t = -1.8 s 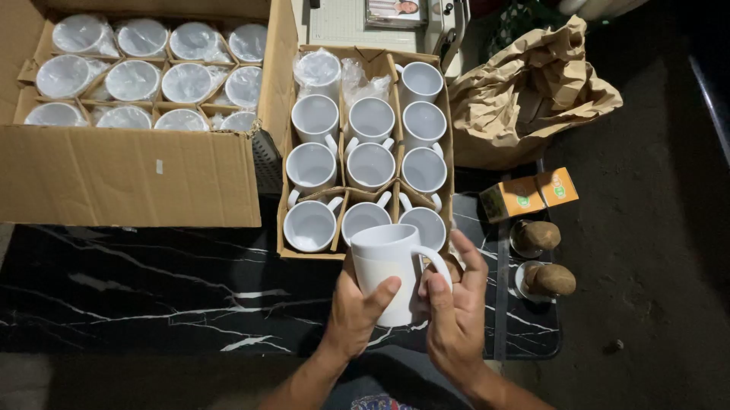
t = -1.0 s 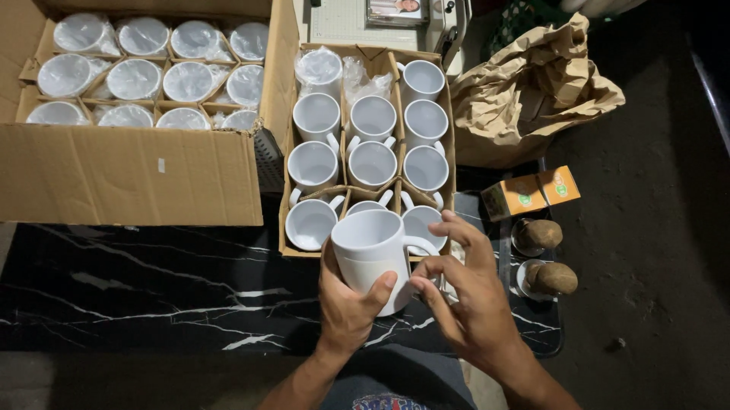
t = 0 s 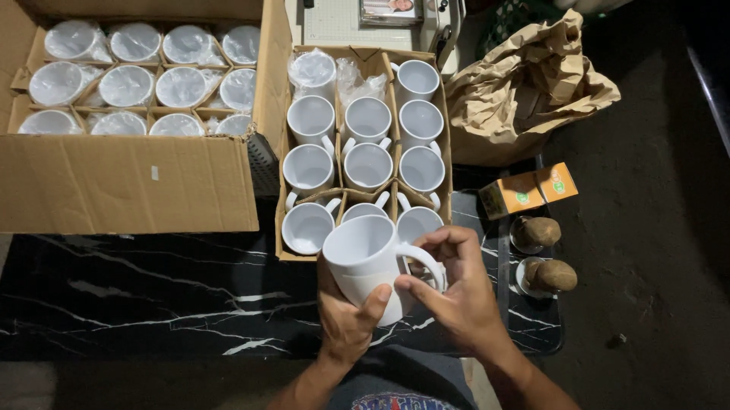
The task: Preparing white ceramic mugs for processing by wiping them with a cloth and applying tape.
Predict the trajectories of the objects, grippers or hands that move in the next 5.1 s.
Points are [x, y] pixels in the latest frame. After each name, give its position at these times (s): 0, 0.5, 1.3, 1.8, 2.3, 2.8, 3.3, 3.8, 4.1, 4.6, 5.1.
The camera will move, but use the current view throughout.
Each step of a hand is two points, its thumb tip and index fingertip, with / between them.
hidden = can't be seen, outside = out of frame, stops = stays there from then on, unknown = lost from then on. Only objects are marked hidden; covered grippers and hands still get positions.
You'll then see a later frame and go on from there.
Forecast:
white mug with paper wrap: [365, 266] [363, 267] [387, 278] [371, 266] [352, 263] [374, 280] [394, 299] [411, 303] [355, 273] [356, 264] [369, 188]
white cloth: [447, 298] [447, 298] [447, 298] [447, 298] [454, 267] [430, 268] [427, 259] [473, 288] [500, 269] [458, 262] [458, 262]
left hand: [388, 290]/[349, 241] [379, 283]/[348, 242] [398, 318]/[385, 254] [401, 308]/[333, 231] [324, 281]/[350, 247] [345, 261]/[375, 237] [390, 297]/[381, 264] [418, 343]/[403, 293] [331, 268]/[334, 236] [311, 243]/[341, 231] [309, 215]/[327, 186]
right hand: [401, 282]/[430, 239] [404, 271]/[407, 239] [454, 253]/[426, 247] [466, 237]/[466, 224] [453, 273]/[471, 255] [435, 322]/[451, 265] [386, 356]/[374, 300] [453, 339]/[432, 273] [502, 266]/[491, 247] [486, 242]/[500, 224] [396, 208]/[393, 143]

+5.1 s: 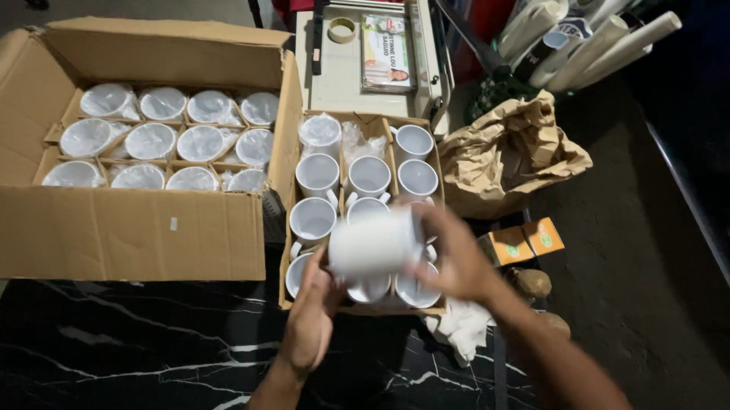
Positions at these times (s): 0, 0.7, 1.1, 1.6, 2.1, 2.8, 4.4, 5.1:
white mug with paper wrap: [374, 244] [365, 122] [369, 130] stops
white ceramic mug: [321, 134] [321, 134] [321, 134] [322, 129] [338, 133] [343, 284] [342, 295] [368, 313]
clear plastic bag: [321, 130] [321, 130] [321, 130] [320, 127] [336, 127] [369, 294] [391, 301] [403, 332]
left hand: [319, 272]/[336, 242] [334, 272]/[320, 247] [333, 271]/[322, 245] [337, 272]/[326, 251] [315, 266]/[312, 243] [304, 282]/[342, 265] [309, 288]/[348, 270] [316, 295]/[361, 275]
right hand: [403, 267]/[400, 206] [362, 130]/[360, 92] [356, 103]/[354, 93] [339, 144]/[336, 147] [361, 160]/[358, 153] [457, 362]/[468, 345] outside [403, 366]/[395, 339]

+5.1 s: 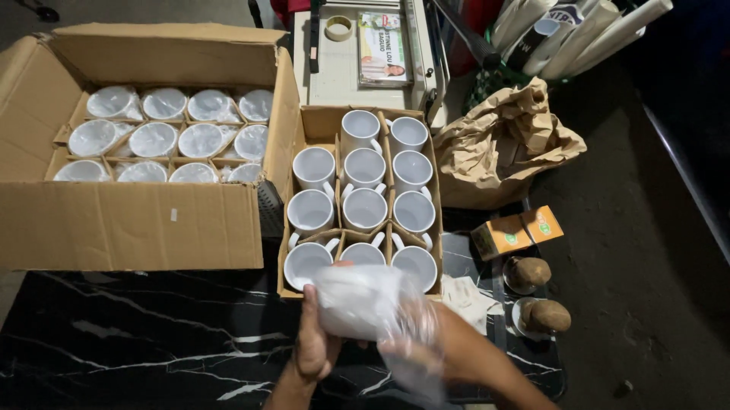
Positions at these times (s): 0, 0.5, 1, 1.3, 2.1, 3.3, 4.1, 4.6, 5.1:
white ceramic mug: [356, 302] [405, 303] [415, 282] [461, 261] [498, 284] [365, 295] [390, 301] [358, 343] [398, 315]
clear plastic bag: [386, 317] [362, 286] [407, 341] [378, 334] [323, 127] stops
white cloth: [468, 302] [468, 302] [468, 302] [468, 302] [468, 302] [487, 283] [444, 306] [405, 343] [447, 311]
left hand: [305, 285]/[350, 266] [290, 269]/[304, 268] [421, 356]/[364, 289] [362, 304]/[370, 296] [349, 139]/[333, 146] [337, 300]/[354, 282] [348, 302]/[360, 270] [350, 293]/[371, 297] [388, 317]/[378, 268]
right hand: [389, 351]/[382, 326] [435, 312]/[413, 287] [459, 302]/[425, 290] [501, 294]/[471, 260] [542, 311]/[512, 281] [483, 288]/[494, 276] [427, 341]/[422, 318] [420, 398]/[405, 344] [401, 369]/[397, 333]

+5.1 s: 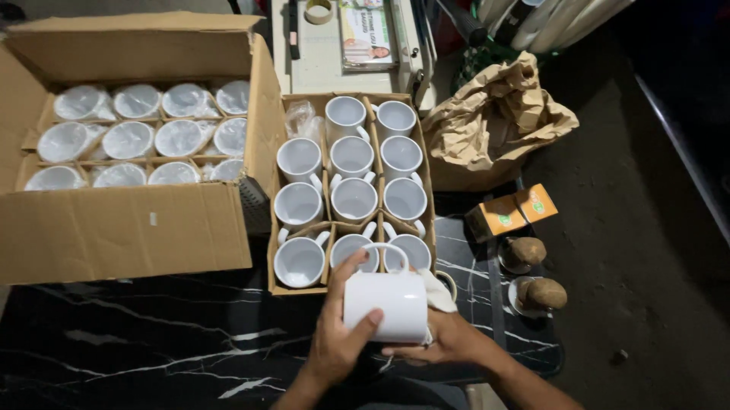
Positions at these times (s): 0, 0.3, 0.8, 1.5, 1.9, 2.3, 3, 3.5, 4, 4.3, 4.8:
white ceramic mug: [386, 307] [394, 310] [403, 312] [325, 291] [345, 295] [334, 226] [280, 96] [296, 114] stops
white cloth: [437, 298] [414, 371] [421, 372] [439, 301] [434, 296] [434, 296] [434, 296] [434, 296] [434, 296] [434, 296] [462, 267]
left hand: [375, 309]/[363, 259] [392, 330]/[377, 286] [407, 348]/[393, 305] [288, 290]/[297, 261] [336, 312]/[318, 270] [333, 284]/[306, 259] [293, 257]/[271, 229] [295, 254]/[277, 228] [314, 259]/[303, 234] [316, 260]/[308, 238] [287, 274]/[273, 252]
right hand: [394, 359]/[388, 323] [404, 354]/[393, 300] [413, 348]/[397, 306] [430, 288]/[442, 262] [437, 278]/[433, 236] [357, 241]/[354, 186] [286, 120]/[269, 69] [286, 128]/[283, 112] [438, 170]/[436, 157] [434, 291]/[455, 256] [462, 283]/[465, 278]

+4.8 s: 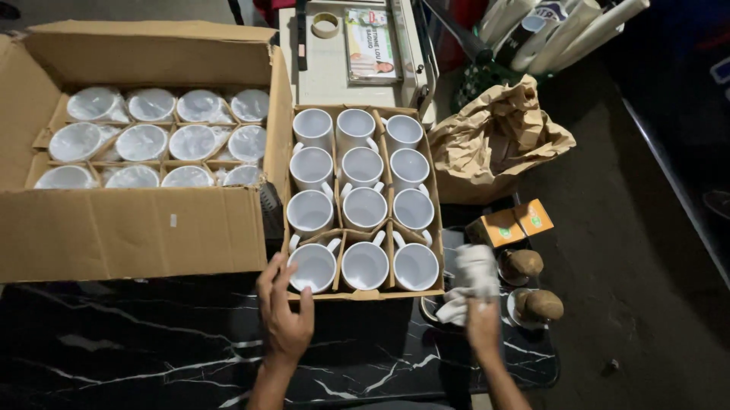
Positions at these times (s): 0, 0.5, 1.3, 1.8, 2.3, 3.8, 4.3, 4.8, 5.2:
white cloth: [470, 281] [467, 262] [491, 230] [372, 216] [337, 203] stops
cardboard tray of wrapped mugs: [167, 142] [167, 142] [167, 142] [167, 142] [167, 142] [192, 151] [164, 143] [105, 101] [151, 116]
left hand: [308, 287]/[295, 265] [308, 325]/[279, 297] [273, 364]/[241, 339] [164, 284]/[140, 252] [169, 236]/[135, 184] [166, 224]/[140, 181] [168, 223]/[143, 180] [109, 193]/[97, 154] [87, 122]/[81, 120]
right hand: [469, 297]/[471, 292] [467, 280]/[455, 279] [499, 259]/[518, 225] [375, 249]/[384, 213] [238, 119]/[237, 108] [294, 151]/[302, 142] [269, 134]/[277, 123] [224, 84]/[235, 71] [235, 91]/[247, 79]

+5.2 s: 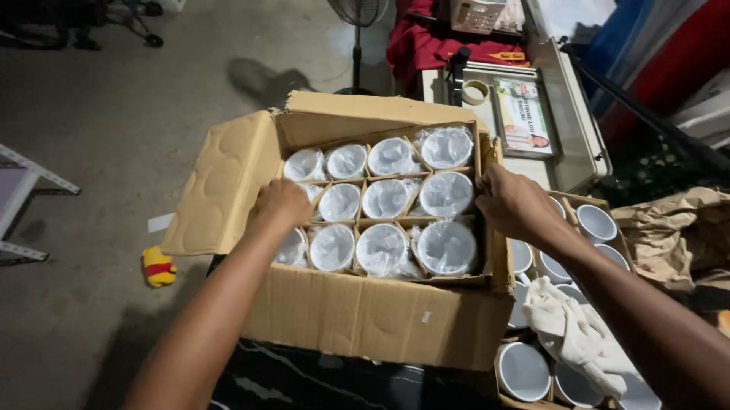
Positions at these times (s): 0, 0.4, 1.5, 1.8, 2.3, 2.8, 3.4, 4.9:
cardboard tray of wrapped mugs: [372, 203] [372, 202] [369, 201] [374, 200] [433, 181] [455, 186] [461, 192] [649, 328]
left hand: [301, 194]/[290, 188] [296, 176]/[290, 177] [288, 192]/[273, 176] [296, 185]/[278, 176] [342, 169]/[332, 168] [345, 165]/[342, 176] [325, 144]/[358, 157] unknown
right hand: [482, 202]/[492, 188] [482, 208]/[491, 194] [475, 204]/[484, 194] [483, 193]/[489, 184] [581, 163]/[584, 155] [604, 186]/[606, 172] [607, 201]/[590, 173] outside/[705, 247]

